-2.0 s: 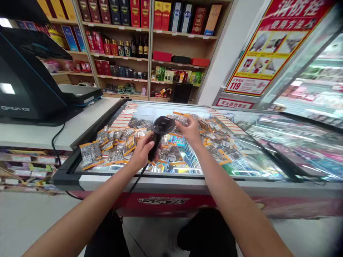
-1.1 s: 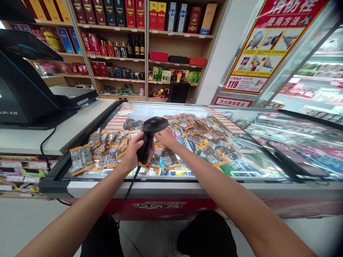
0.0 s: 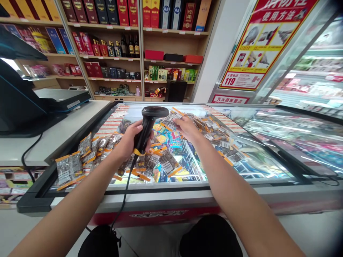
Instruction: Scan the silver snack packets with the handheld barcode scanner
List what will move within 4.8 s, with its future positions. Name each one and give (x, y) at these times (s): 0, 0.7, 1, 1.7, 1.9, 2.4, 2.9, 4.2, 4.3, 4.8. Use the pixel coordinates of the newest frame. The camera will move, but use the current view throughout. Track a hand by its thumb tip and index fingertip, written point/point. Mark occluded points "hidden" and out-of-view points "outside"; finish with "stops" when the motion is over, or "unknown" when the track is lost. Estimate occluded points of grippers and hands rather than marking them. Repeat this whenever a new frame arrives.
black handheld barcode scanner: (148, 124) (153, 134) (143, 124) (140, 121) (140, 121) (146, 126) (151, 131) (146, 127) stops
silver snack packet with orange edges: (173, 119) (173, 119) (160, 126) hidden hidden hidden hidden hidden hidden hidden
silver snack packet with orange edges: hidden hidden hidden hidden (162, 124) (174, 115) (172, 116) hidden hidden hidden
silver snack packet with orange edges: hidden hidden hidden hidden hidden hidden hidden (173, 124) (171, 119) (165, 122)
left hand: (144, 125)/(149, 129) (151, 135)/(152, 137) (139, 122)/(147, 127) (137, 120)/(144, 124) (136, 120)/(142, 126) (143, 126)/(146, 131) (146, 133)/(148, 137) (143, 128)/(146, 133) stops
right hand: (172, 119)/(176, 120) (172, 118)/(175, 120) (159, 126)/(164, 119) (163, 121)/(164, 122) (163, 130)/(164, 127) (171, 119)/(173, 119) (172, 116)/(173, 119) (174, 125)/(175, 123) (170, 121)/(172, 119) (165, 123)/(167, 119)

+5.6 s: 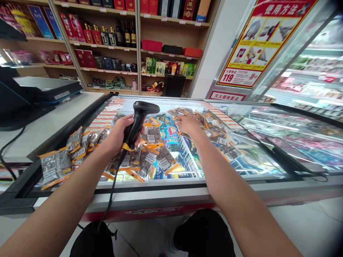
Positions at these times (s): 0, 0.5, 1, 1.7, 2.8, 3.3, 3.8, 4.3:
black handheld barcode scanner: (139, 119) (139, 118) (138, 118) (138, 118) (140, 119) (147, 125) (144, 122) (145, 123)
silver snack packet with orange edges: (177, 119) (173, 117) (165, 116) (152, 127) hidden hidden hidden hidden
silver snack packet with orange edges: hidden hidden hidden hidden (168, 127) (170, 108) (159, 123) (156, 128)
left hand: (136, 121)/(142, 123) (136, 120)/(141, 124) (135, 119)/(140, 125) (136, 119)/(141, 123) (138, 121)/(141, 123) (143, 126)/(145, 133) (142, 124)/(144, 128) (142, 124)/(144, 129)
right hand: (177, 122)/(177, 120) (173, 117)/(175, 118) (163, 116)/(166, 115) (151, 127)/(153, 123) (166, 125)/(172, 125) (169, 107)/(174, 110) (159, 119)/(163, 118) unknown

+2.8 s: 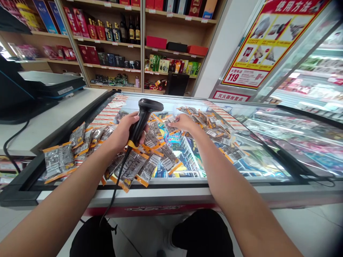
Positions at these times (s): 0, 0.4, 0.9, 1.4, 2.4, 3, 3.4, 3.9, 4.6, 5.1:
black handheld barcode scanner: (144, 116) (151, 122) (148, 120) (148, 120) (150, 122) (146, 119) (147, 121) (153, 126) (153, 127) (147, 121)
silver snack packet with orange edges: (171, 125) (175, 106) (163, 121) (159, 126) (159, 126) hidden hidden hidden hidden hidden
silver snack packet with orange edges: hidden hidden hidden hidden (178, 108) (159, 125) (159, 125) hidden hidden hidden
silver snack packet with orange edges: hidden hidden hidden hidden (192, 135) (193, 134) (177, 119) (175, 108) (174, 110) (160, 125)
left hand: (141, 118)/(144, 120) (147, 124)/(148, 130) (146, 121)/(147, 126) (146, 121)/(146, 126) (146, 123)/(148, 131) (144, 120)/(147, 126) (144, 122)/(147, 127) (148, 126)/(150, 133) (149, 128)/(149, 134) (145, 122)/(149, 126)
right hand: (168, 124)/(175, 123) (173, 106)/(178, 109) (162, 117)/(166, 116) unknown

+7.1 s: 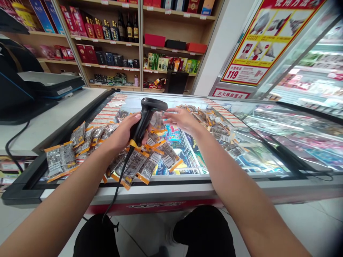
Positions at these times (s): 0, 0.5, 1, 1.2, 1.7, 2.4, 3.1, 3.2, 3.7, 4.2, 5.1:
black handheld barcode scanner: (146, 116) (145, 116) (146, 115) (148, 117) (156, 126) (148, 117) (149, 118) (149, 118) (153, 123) stops
silver snack packet with orange edges: (158, 121) (156, 131) (156, 131) (156, 131) hidden hidden hidden hidden hidden hidden hidden
silver snack packet with orange edges: hidden hidden (190, 119) (188, 115) (179, 112) (161, 121) hidden hidden hidden hidden hidden
silver snack packet with orange edges: hidden hidden hidden hidden hidden hidden (178, 119) (178, 119) (182, 107) (171, 122) (174, 129)
left hand: (145, 114)/(148, 125) (146, 114)/(147, 126) (146, 114)/(147, 125) (147, 117)/(149, 127) (152, 124)/(154, 136) (148, 114)/(151, 128) (148, 115)/(150, 128) (148, 116)/(150, 128) (151, 120)/(150, 134) (151, 118)/(150, 130) (151, 117)/(149, 130)
right hand: (162, 113)/(165, 111) (189, 119)/(191, 116) (184, 122)/(191, 113) (187, 105)/(189, 105) (177, 102)/(180, 105) (164, 119)/(169, 123) (179, 122)/(181, 117) (176, 124)/(179, 118) (174, 110)/(178, 101) (168, 120)/(169, 114) (185, 121)/(189, 116)

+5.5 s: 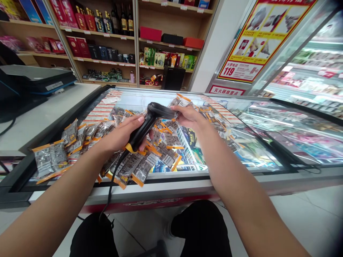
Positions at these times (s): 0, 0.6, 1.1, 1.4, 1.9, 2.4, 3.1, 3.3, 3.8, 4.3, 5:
black handheld barcode scanner: (150, 120) (148, 117) (148, 119) (146, 115) (148, 117) (156, 124) (150, 118) (150, 119) (150, 118) (150, 118) (153, 122)
silver snack packet with orange edges: (180, 104) (168, 116) hidden hidden hidden hidden hidden hidden hidden hidden hidden
silver snack packet with orange edges: hidden hidden (177, 111) (177, 110) (187, 116) (180, 106) (168, 122) (168, 122) (168, 122) (168, 122) hidden
silver snack packet with orange edges: hidden hidden hidden hidden hidden hidden hidden hidden (191, 118) (188, 103) (178, 101)
left hand: (149, 117)/(150, 130) (146, 114)/(147, 127) (146, 115)/(147, 127) (144, 112)/(147, 125) (146, 114)/(147, 129) (151, 123)/(154, 137) (147, 115)/(150, 131) (147, 115)/(150, 131) (149, 115)/(150, 128) (148, 115)/(149, 129) (152, 120)/(150, 133)
right hand: (170, 108)/(177, 105) (165, 114)/(170, 108) (178, 111)/(179, 105) (176, 111)/(179, 106) (181, 120)/(188, 110) (173, 97)/(177, 103) (178, 104)/(177, 109) (186, 115)/(189, 113) (185, 118)/(190, 118) (185, 99)/(186, 96) (174, 99)/(178, 97)

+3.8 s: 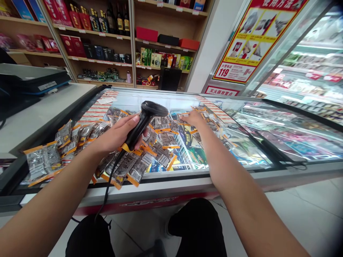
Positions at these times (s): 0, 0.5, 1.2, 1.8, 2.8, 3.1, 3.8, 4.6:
black handheld barcode scanner: (145, 119) (144, 118) (148, 122) (143, 119) (146, 120) (143, 115) (138, 113) (142, 116)
silver snack packet with orange edges: (186, 118) (183, 103) (173, 102) (177, 125) hidden hidden hidden hidden
silver snack packet with orange edges: hidden hidden hidden hidden (180, 104) (174, 108) (162, 125) (166, 133)
left hand: (143, 116)/(145, 129) (142, 116)/(144, 130) (146, 120)/(145, 134) (141, 117)/(143, 130) (143, 117)/(149, 135) (137, 113)/(147, 131) (133, 109)/(145, 126) (137, 113)/(145, 131)
right hand: (180, 118)/(186, 118) (180, 99)/(181, 97) (169, 100)/(174, 98) (185, 115)/(188, 116) (176, 97)/(179, 97) (171, 104)/(173, 103) (165, 115)/(169, 114) (192, 119)/(196, 119)

